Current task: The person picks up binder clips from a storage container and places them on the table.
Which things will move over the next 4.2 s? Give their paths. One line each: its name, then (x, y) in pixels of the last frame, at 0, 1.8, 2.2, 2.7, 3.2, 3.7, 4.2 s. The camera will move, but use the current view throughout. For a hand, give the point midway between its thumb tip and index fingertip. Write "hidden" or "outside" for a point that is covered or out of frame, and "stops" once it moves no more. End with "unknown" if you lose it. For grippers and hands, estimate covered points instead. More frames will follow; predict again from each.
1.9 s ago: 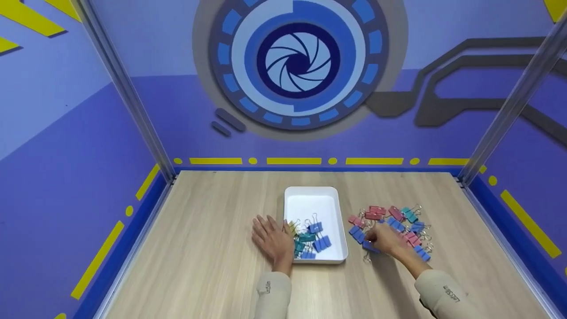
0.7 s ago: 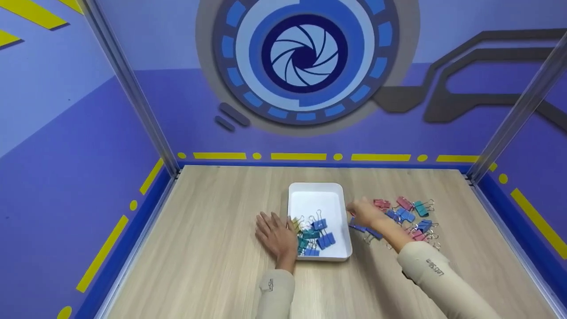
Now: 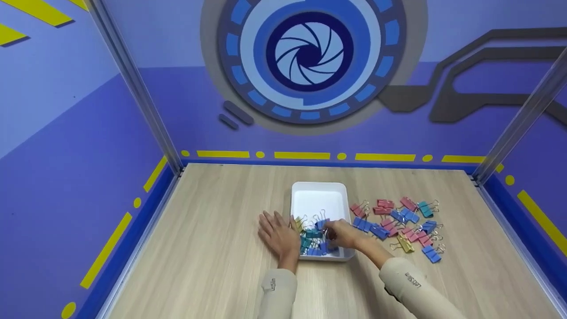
blue binder clip: (328, 245) (465, 245) (446, 246) stops
right hand: (328, 242) (470, 243) (453, 245) (443, 221) (334, 209) (325, 227) (327, 226)

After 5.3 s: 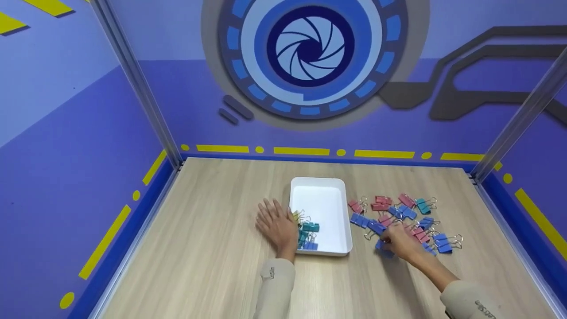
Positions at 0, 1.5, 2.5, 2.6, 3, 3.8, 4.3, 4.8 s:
teal binder clip: (310, 227) (310, 227) (310, 228) (310, 228) (317, 221) (355, 194) (381, 215) (373, 248)
right hand: (383, 246) (360, 211) (316, 228) (317, 228) (321, 221) (358, 195) (384, 216) (379, 248)

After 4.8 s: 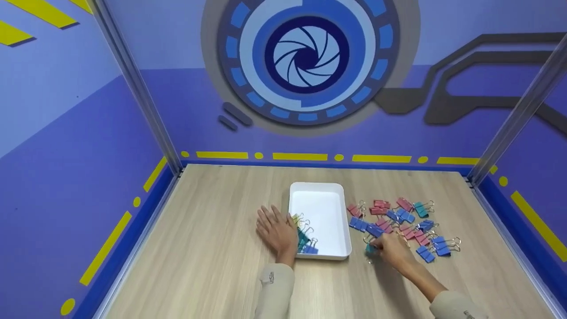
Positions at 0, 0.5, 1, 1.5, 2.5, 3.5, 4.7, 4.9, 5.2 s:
blue binder clip: (310, 250) (310, 250) (310, 250) (307, 249) (319, 248) (360, 215) (408, 255) stops
right hand: (378, 251) (381, 248) (359, 238) (311, 247) (322, 245) (362, 217) (410, 254) (409, 251) (410, 243)

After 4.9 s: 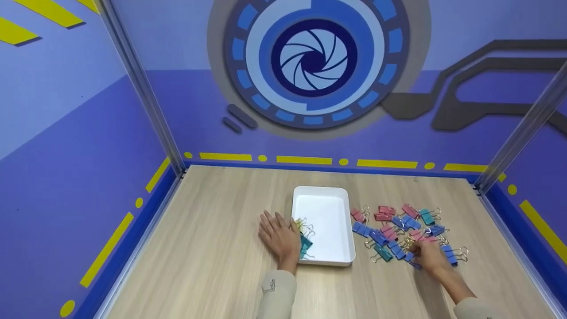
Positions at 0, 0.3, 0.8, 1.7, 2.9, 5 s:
teal binder clip: (307, 242) (307, 242) (307, 242) (306, 243) (337, 229) (396, 266)
right hand: (414, 259) (415, 252) (352, 229) (306, 244) (340, 226) unknown

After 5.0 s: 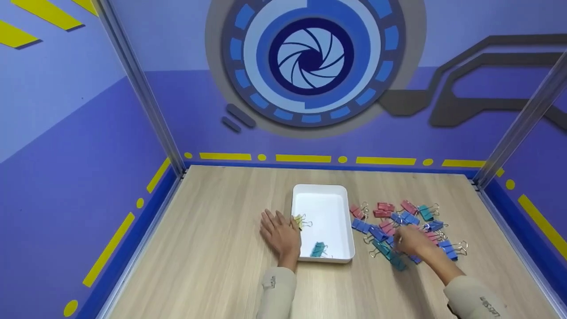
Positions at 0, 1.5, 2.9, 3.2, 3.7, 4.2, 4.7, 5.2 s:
teal binder clip: (318, 250) (323, 251) (371, 168) (381, 194) (371, 213) (371, 220) stops

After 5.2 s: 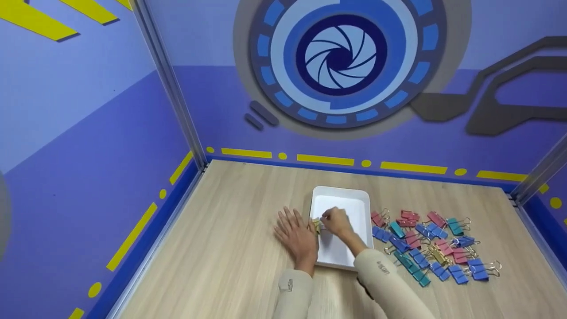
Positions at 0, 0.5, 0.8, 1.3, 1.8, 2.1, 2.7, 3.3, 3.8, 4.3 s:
yellow binder clip: (316, 225) (325, 229) (342, 234) (350, 246) (349, 252) (355, 227) (422, 190) (452, 228) (435, 245) (438, 247)
right hand: (326, 219) (333, 232) (349, 237) (354, 249) (352, 250) (358, 228) (427, 192) (457, 226) (440, 243) (442, 236)

